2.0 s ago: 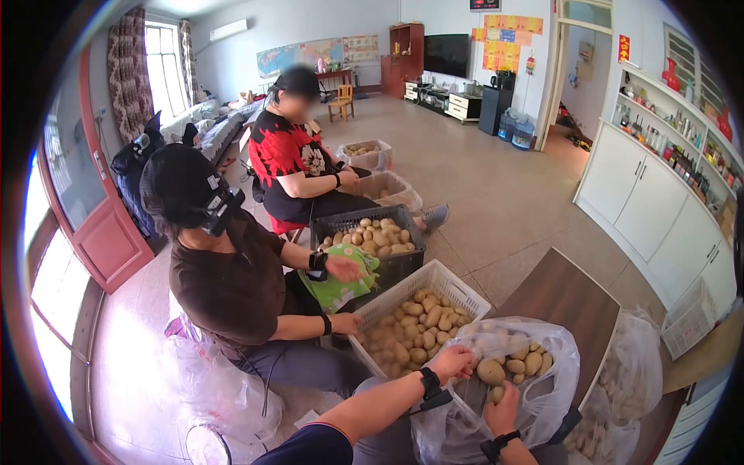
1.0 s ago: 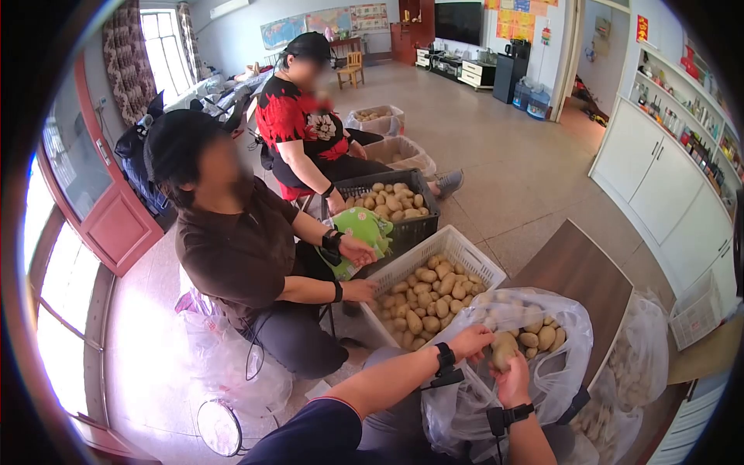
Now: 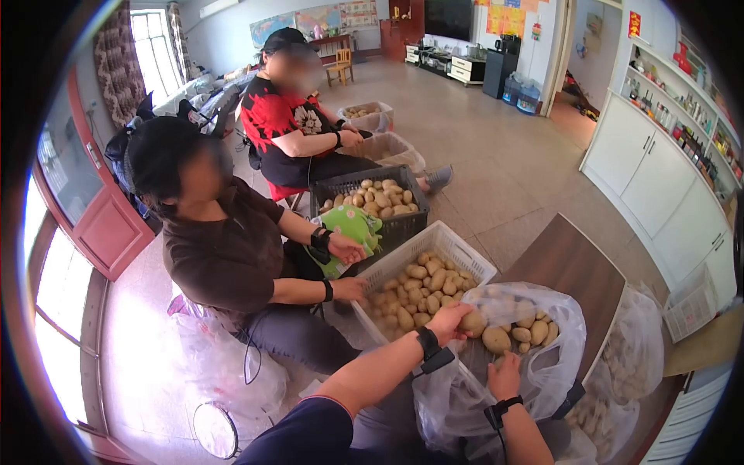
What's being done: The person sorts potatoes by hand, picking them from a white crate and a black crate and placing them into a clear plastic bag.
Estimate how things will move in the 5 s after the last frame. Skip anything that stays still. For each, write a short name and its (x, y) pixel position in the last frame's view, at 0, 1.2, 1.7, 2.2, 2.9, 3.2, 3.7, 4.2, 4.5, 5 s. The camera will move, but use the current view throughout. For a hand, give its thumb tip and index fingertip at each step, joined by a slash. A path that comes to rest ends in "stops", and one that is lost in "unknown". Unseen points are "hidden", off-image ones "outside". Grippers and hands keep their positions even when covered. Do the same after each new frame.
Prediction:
medium oval potato: (472, 322) (417, 299) hidden hidden hidden hidden hidden hidden hidden hidden
small oval potato: hidden (506, 375) (510, 374) (493, 356) (477, 327) (450, 302) (436, 308) hidden hidden hidden
large oval potato: (496, 339) (496, 339) (496, 339) (496, 339) (496, 339) (496, 339) (492, 336) (497, 356) (498, 367) (497, 371)
left hand: (471, 305)/(473, 310) (423, 290)/(422, 292) (424, 288)/(424, 289) (473, 311)/(471, 313) (479, 318)/(481, 320) (449, 291)/(452, 293) (430, 290)/(430, 288) (424, 295)/(425, 295) (419, 293)/(423, 294) (438, 294)/(439, 292)
right hand: (493, 366)/(506, 353) (502, 380)/(508, 367) (503, 377)/(511, 365) (503, 353)/(491, 354) (520, 330)/(501, 336) (502, 340)/(511, 331) (488, 350)/(494, 330) (497, 369)/(503, 354) (494, 382)/(502, 364) (491, 384)/(504, 364)

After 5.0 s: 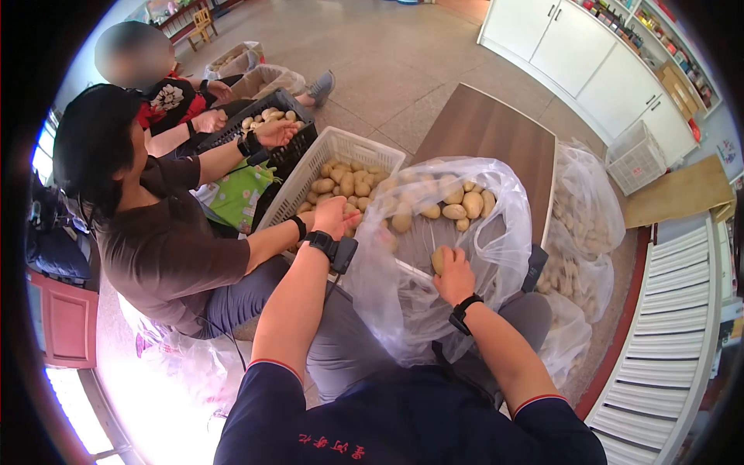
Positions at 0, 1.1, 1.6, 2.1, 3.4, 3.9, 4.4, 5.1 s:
large oval potato: (441, 259) (428, 256) (414, 234) (354, 201) (321, 220) hidden hidden hidden
tapered yellow potato: hidden hidden hidden hidden hidden hidden (404, 244) (431, 246)
left hand: (344, 200)/(345, 198) (426, 248)/(424, 238) (410, 217)/(413, 225) (339, 185)/(354, 197) (383, 234)/(377, 236) (394, 232)/(395, 235) (362, 229)/(360, 230) (410, 227)/(410, 223)
right hand: (440, 276)/(445, 250) (444, 238)/(418, 252) (437, 239)/(418, 262) (439, 258)/(430, 273) (403, 264)/(402, 263) (414, 256)/(416, 238) (410, 259)/(403, 248) (443, 236)/(427, 246)

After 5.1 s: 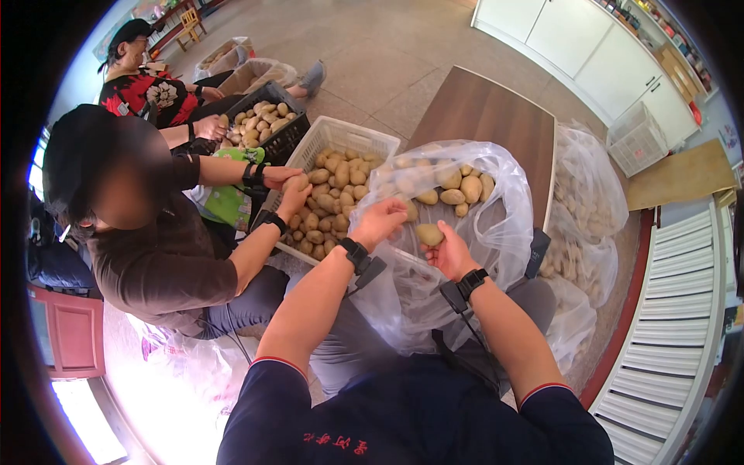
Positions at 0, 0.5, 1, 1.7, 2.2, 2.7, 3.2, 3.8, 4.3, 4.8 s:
tapered yellow potato: (429, 234) (407, 225) (361, 191) hidden hidden hidden hidden hidden hidden hidden
oblong yellow potato: hidden hidden hidden (403, 208) (420, 241) (431, 247) (431, 251) (427, 225) (401, 225) (376, 196)
left hand: (406, 215)/(406, 211) (414, 223)/(415, 217) (358, 181)/(363, 183) (333, 200)/(336, 199) (345, 187)/(347, 183) (391, 206)/(395, 207) (390, 207)/(394, 207) (402, 213)/(402, 211) (400, 207)/(403, 208) (362, 189)/(366, 187)
right hand: (440, 223)/(425, 233) (423, 208)/(405, 234) (415, 233)/(417, 214) (416, 229)/(407, 215) (429, 254)/(422, 235) (437, 261)/(428, 243) (437, 257)/(433, 239) (432, 229)/(427, 221) (407, 216)/(408, 236) (450, 213)/(455, 192)

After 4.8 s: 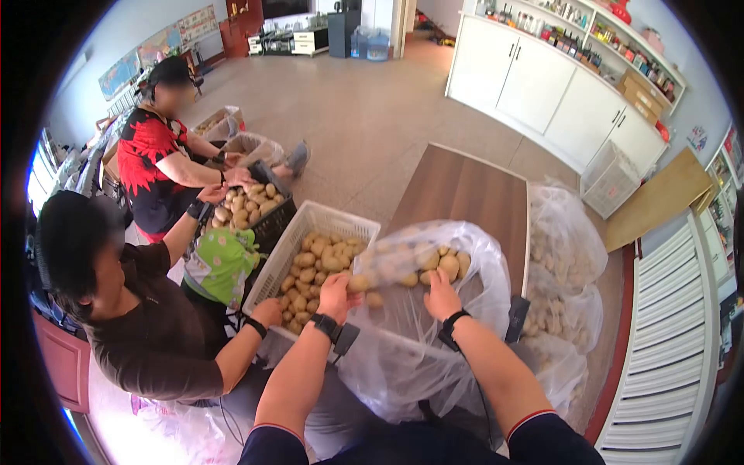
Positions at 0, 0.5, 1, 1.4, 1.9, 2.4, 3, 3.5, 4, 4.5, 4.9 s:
oblong yellow potato: (359, 282) (332, 283) hidden hidden hidden hidden hidden hidden hidden hidden hidden
small yellow potato: (428, 278) (425, 295) (422, 315) (424, 320) (417, 313) (379, 301) (338, 281) hidden hidden hidden hidden
small round potato: hidden hidden hidden hidden hidden hidden hidden hidden (403, 318) (374, 299) (344, 280)
left hand: (346, 277)/(350, 275) (324, 281)/(322, 275) (317, 285)/(314, 277) (328, 278)/(329, 273) (380, 295)/(379, 292) (372, 289)/(377, 293) (337, 284)/(333, 278) (329, 282)/(328, 284) (370, 284)/(371, 286) (374, 289)/(377, 293) (337, 272)/(338, 270)
right hand: (428, 294)/(432, 274) (424, 305)/(426, 290) (428, 329)/(425, 311) (426, 335)/(428, 316) (417, 311)/(416, 312) (394, 298)/(396, 299) (436, 311)/(435, 298) (431, 317)/(428, 303) (401, 304)/(400, 312) (394, 307)/(402, 314) (427, 326)/(447, 320)

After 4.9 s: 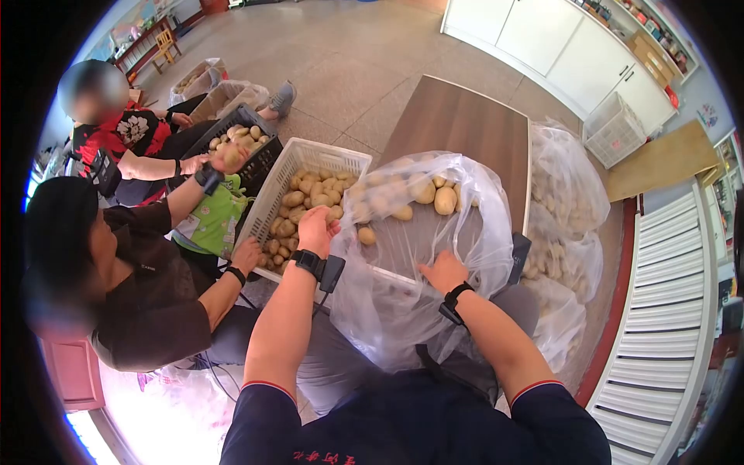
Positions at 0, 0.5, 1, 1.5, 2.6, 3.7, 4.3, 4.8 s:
large plump potato: (445, 200) (445, 200) (445, 200) (445, 200) (431, 265) (388, 254) (344, 218) (311, 215)
left hand: (325, 207)/(327, 205) (309, 212)/(310, 213) (308, 216)/(309, 218) (306, 220)/(308, 221) (362, 223)/(365, 226) (384, 238)/(389, 246) (333, 204)/(347, 210) (298, 204)/(313, 209)
right hand: (423, 263)/(445, 256) (428, 264)/(436, 267) (424, 276)/(428, 276) (417, 295)/(423, 292) (434, 277)/(433, 252) (406, 234)/(388, 256) (413, 251)/(413, 259) (458, 237)/(471, 222)

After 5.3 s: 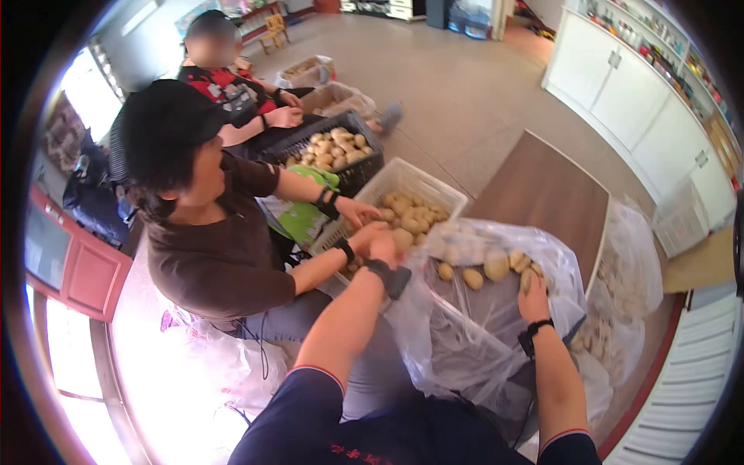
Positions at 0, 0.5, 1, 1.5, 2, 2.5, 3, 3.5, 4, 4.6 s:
long oval potato: (527, 280) (518, 286) (512, 293) (504, 298) (471, 287) (468, 280) (445, 247) (419, 240) (399, 235) hidden
left hand: (395, 237)/(401, 239) (396, 232)/(397, 230) (421, 236)/(423, 235) (451, 258)/(451, 260) (469, 274)/(470, 276) (467, 273)/(468, 270) (442, 238)/(442, 237) (421, 231)/(422, 236) (395, 229)/(396, 227) (401, 232)/(400, 228)
right hand: (525, 289)/(534, 271) (514, 298)/(522, 279) (514, 305)/(516, 287) (501, 303)/(508, 293) (490, 272)/(471, 287) (493, 278)/(482, 288) (533, 295)/(544, 287) (535, 288)/(542, 278) (531, 289)/(543, 275) (514, 312)/(518, 297)

